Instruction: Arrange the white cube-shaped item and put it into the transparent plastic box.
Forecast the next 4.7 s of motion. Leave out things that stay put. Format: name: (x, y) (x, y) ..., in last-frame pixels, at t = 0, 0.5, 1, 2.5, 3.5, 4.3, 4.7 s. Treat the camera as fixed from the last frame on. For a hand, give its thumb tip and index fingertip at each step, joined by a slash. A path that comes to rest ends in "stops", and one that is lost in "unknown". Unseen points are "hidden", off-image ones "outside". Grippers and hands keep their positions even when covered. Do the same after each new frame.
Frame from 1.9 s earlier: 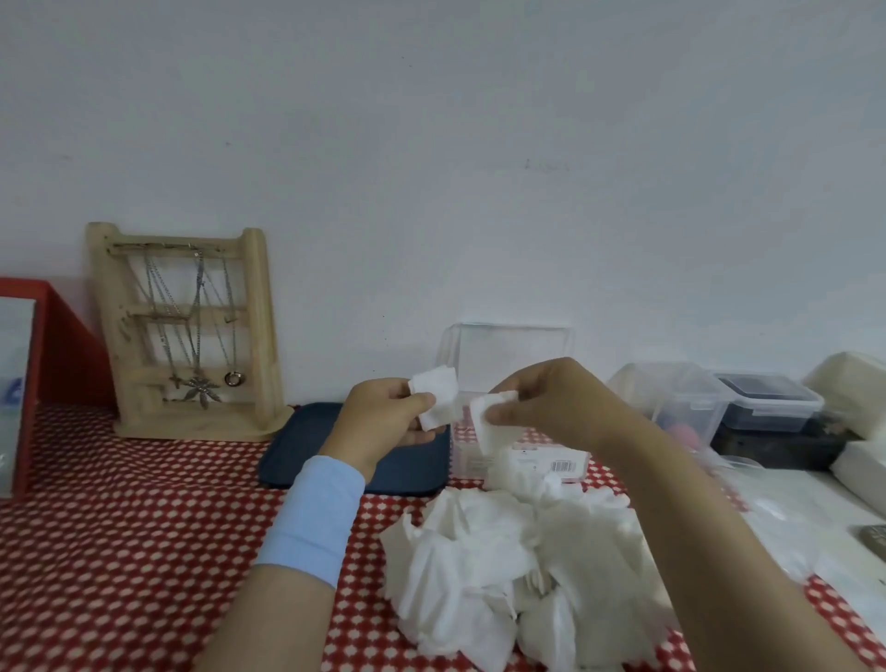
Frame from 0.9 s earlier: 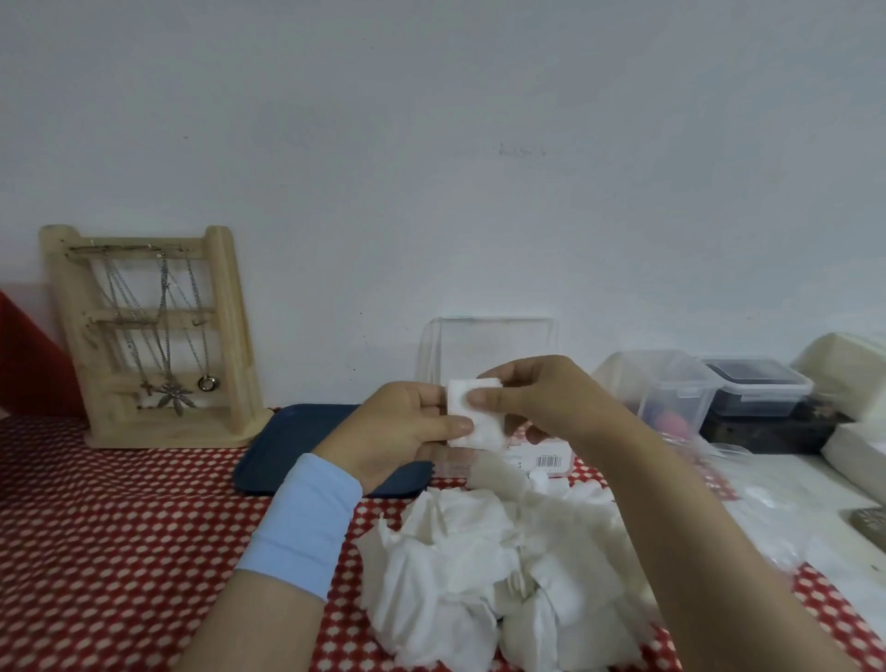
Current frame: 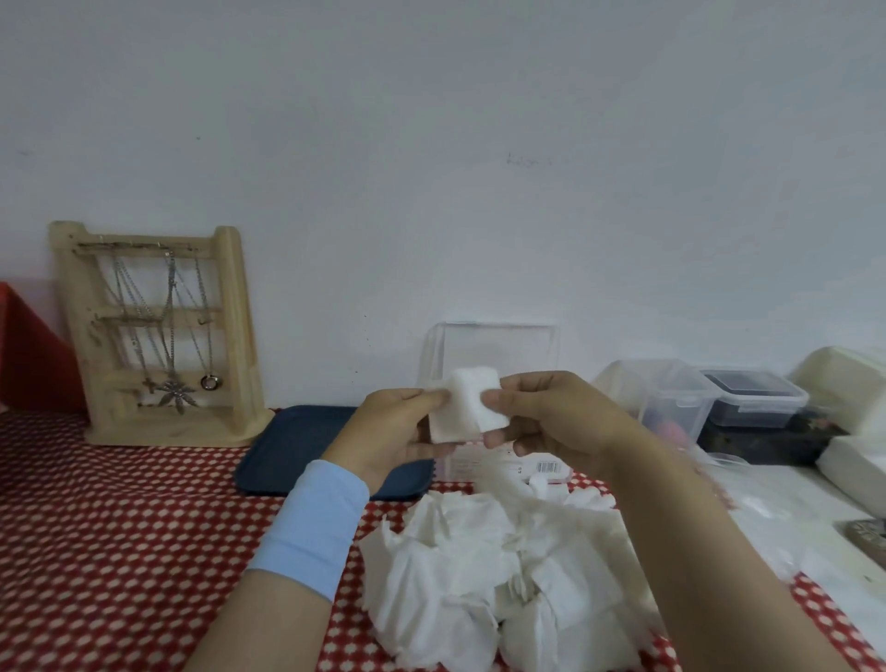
stack of white cotton pads: (453, 413) (463, 409) (472, 413) (450, 411) (471, 411) (471, 396) (469, 414)
left hand: (448, 393)/(456, 398) (457, 399)/(466, 403) (453, 391)/(470, 402) (440, 388)/(449, 398) (452, 396)/(467, 402) (455, 418)/(468, 408) (465, 422)/(471, 406)
right hand: (482, 403)/(478, 410) (493, 402)/(494, 404) (478, 410)/(480, 407) (483, 389)/(473, 403) (478, 395)/(486, 395) (481, 375)/(495, 395) (472, 399)/(489, 370)

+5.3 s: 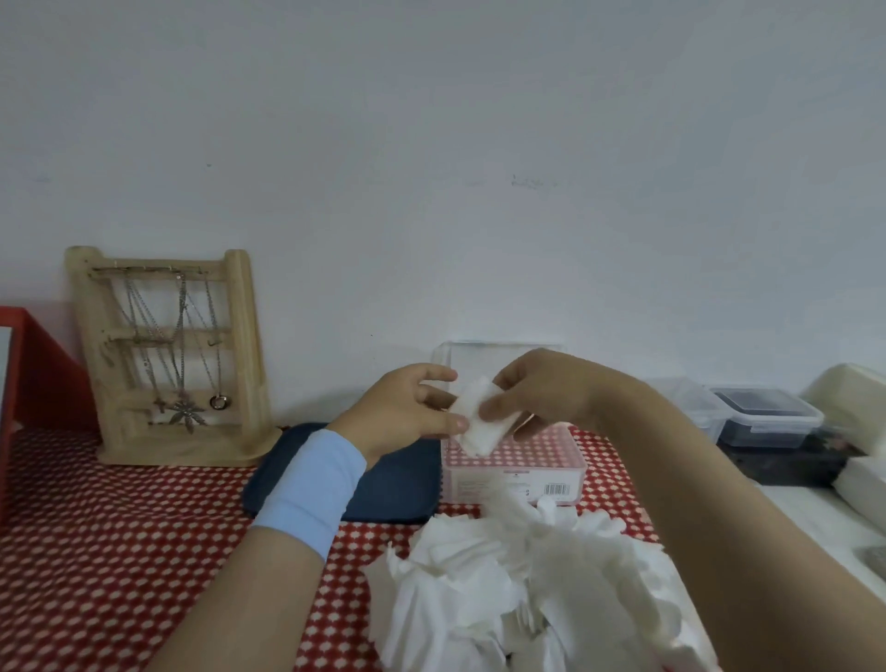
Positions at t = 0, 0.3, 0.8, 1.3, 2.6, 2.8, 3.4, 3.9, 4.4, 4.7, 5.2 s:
stack of white cotton pads: (483, 418) (475, 433) (446, 435) (448, 441) (437, 456) stops
stack of white cotton pads: hidden hidden hidden hidden (462, 493) (456, 461) (432, 464) (446, 478) (447, 457) (434, 455) (450, 466)
left hand: (464, 426)/(458, 380) (438, 419)/(441, 424) (435, 420)/(441, 413) (452, 425)/(457, 425) (444, 477)/(445, 455) (441, 448)/(444, 434) (421, 459)/(427, 458) (439, 466)/(447, 468) (433, 458)/(442, 443) (424, 450)/(431, 444) (428, 418)/(450, 447)
right hand: (482, 415)/(483, 410) (482, 434)/(496, 416) (472, 415)/(475, 440) (468, 425)/(462, 443) (457, 447)/(458, 446) (461, 448)/(459, 453) (487, 413)/(484, 428) (451, 476)/(463, 478) (455, 431)/(452, 446) (486, 400)/(493, 429) (442, 446)/(462, 433)

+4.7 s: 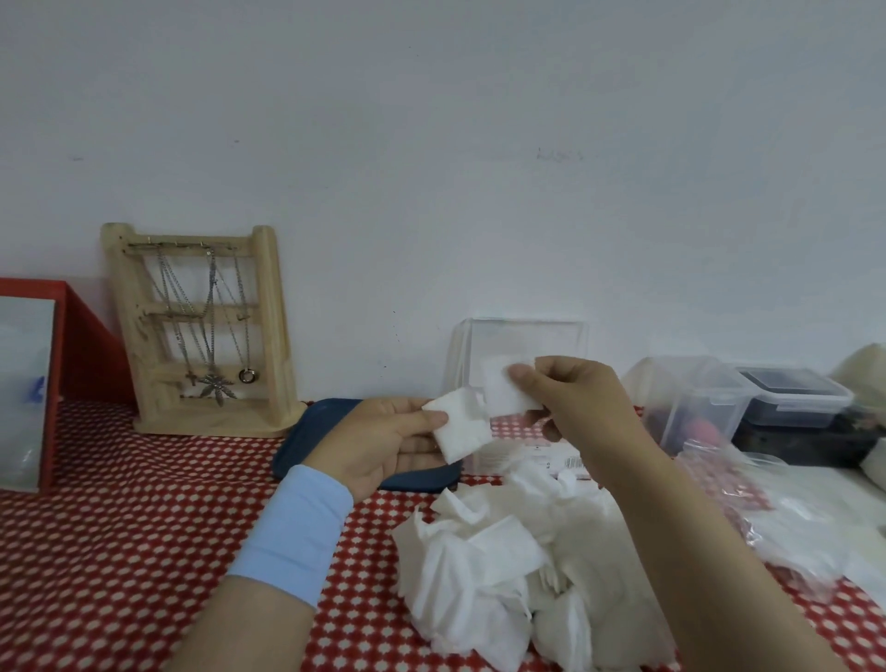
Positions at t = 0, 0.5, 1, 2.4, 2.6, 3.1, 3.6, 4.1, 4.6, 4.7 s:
stack of white cotton pads: (458, 424) (474, 434) (419, 411) (454, 428) (434, 421) (456, 431) (473, 425) (465, 424) (477, 449) (477, 445)
left hand: (449, 419)/(455, 414) (454, 387)/(474, 417) (407, 409)/(414, 401) (450, 441)/(453, 416) (428, 422)/(430, 409) (443, 409)/(454, 415) (451, 408)/(466, 415) (449, 416)/(460, 415) (462, 419)/(475, 435) (454, 413)/(471, 431)
right hand: (511, 370)/(518, 397) (467, 415)/(486, 403) (433, 510)/(455, 502) (482, 419)/(486, 400) (483, 557)/(458, 527) (485, 434)/(486, 436) (487, 412)/(485, 421) (517, 411)/(524, 412) (484, 431)/(489, 426) (481, 429)/(489, 423)

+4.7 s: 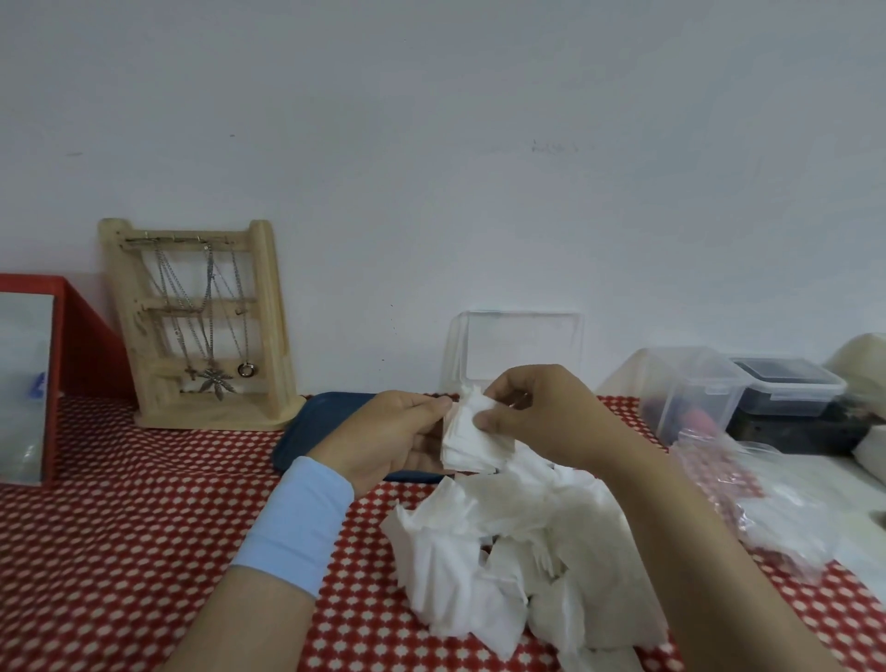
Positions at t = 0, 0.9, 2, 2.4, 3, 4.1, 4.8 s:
stack of white cotton pads: (473, 435) (472, 394) (474, 400) (486, 408) (527, 376) hidden (481, 408)
left hand: (451, 403)/(468, 422) (457, 419)/(464, 399) (461, 402)/(477, 397) (475, 424)/(482, 399) (474, 363)/(483, 353) (493, 406)/(493, 382) (417, 462)/(429, 468)
right hand: (478, 419)/(486, 413) (497, 371)/(494, 385) (478, 388)/(491, 402) (486, 402)/(487, 374) (532, 378)/(543, 379) (503, 395)/(491, 411) (432, 512)/(471, 498)

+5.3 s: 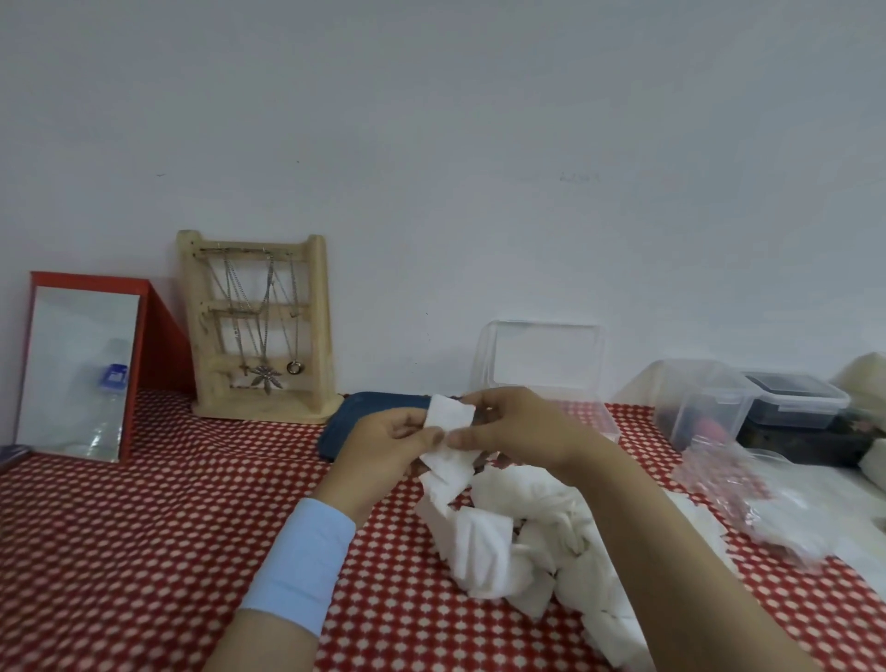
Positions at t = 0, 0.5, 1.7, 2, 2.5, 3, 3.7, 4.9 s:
stack of white cotton pads: (448, 432) (414, 416) (383, 430) (390, 436) (419, 445) (418, 436) (434, 445) (374, 444)
left hand: (440, 431)/(447, 425) (409, 423)/(417, 418) (379, 434)/(382, 420) (385, 439)/(395, 436) (418, 445)/(426, 444) (408, 435)/(414, 429) (412, 433)/(424, 434) (361, 431)/(365, 434)
right hand: (446, 440)/(450, 426) (477, 406)/(477, 420) (421, 504)/(436, 506) (451, 443)/(447, 447) (450, 453)/(468, 456) (460, 422)/(471, 430) (440, 450)/(442, 428) (428, 421)/(432, 412)

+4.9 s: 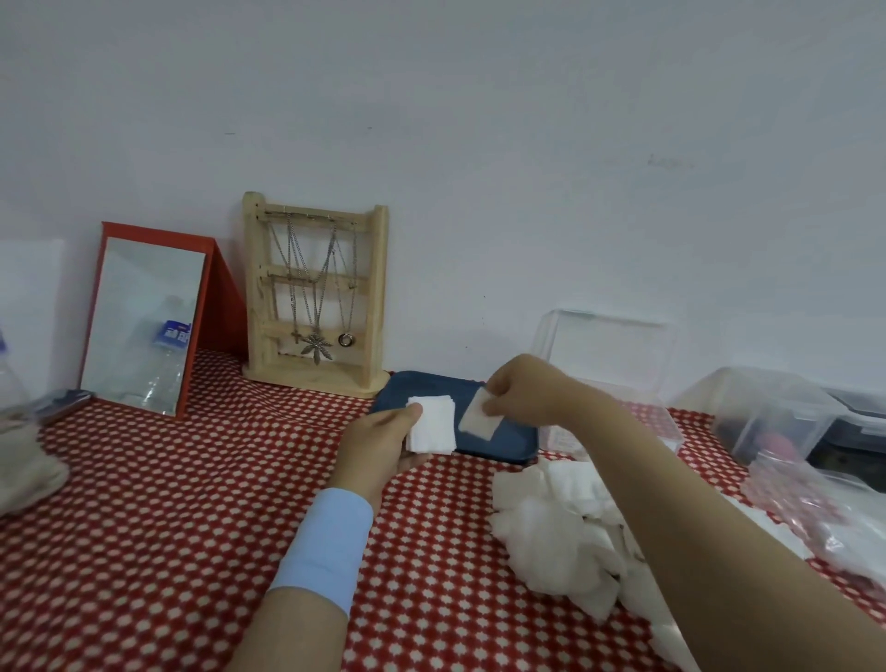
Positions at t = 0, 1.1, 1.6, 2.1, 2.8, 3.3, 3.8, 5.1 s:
stack of white cotton pads: (431, 424) (452, 433) (486, 441) (503, 433) (478, 432) (496, 444) (488, 440) (480, 440)
left hand: (418, 409)/(422, 413) (453, 439)/(449, 423) (473, 423)/(480, 427) (479, 414)/(494, 422) (477, 446)/(480, 423) (479, 432)/(491, 430) (484, 453)/(481, 432) (472, 433)/(477, 431)
right hand: (485, 405)/(487, 398) (513, 491)/(491, 468) (507, 423)/(505, 417) (498, 426)/(521, 427) (534, 470)/(538, 462) (514, 422)/(512, 403) (499, 423)/(516, 395) (529, 410)/(525, 418)

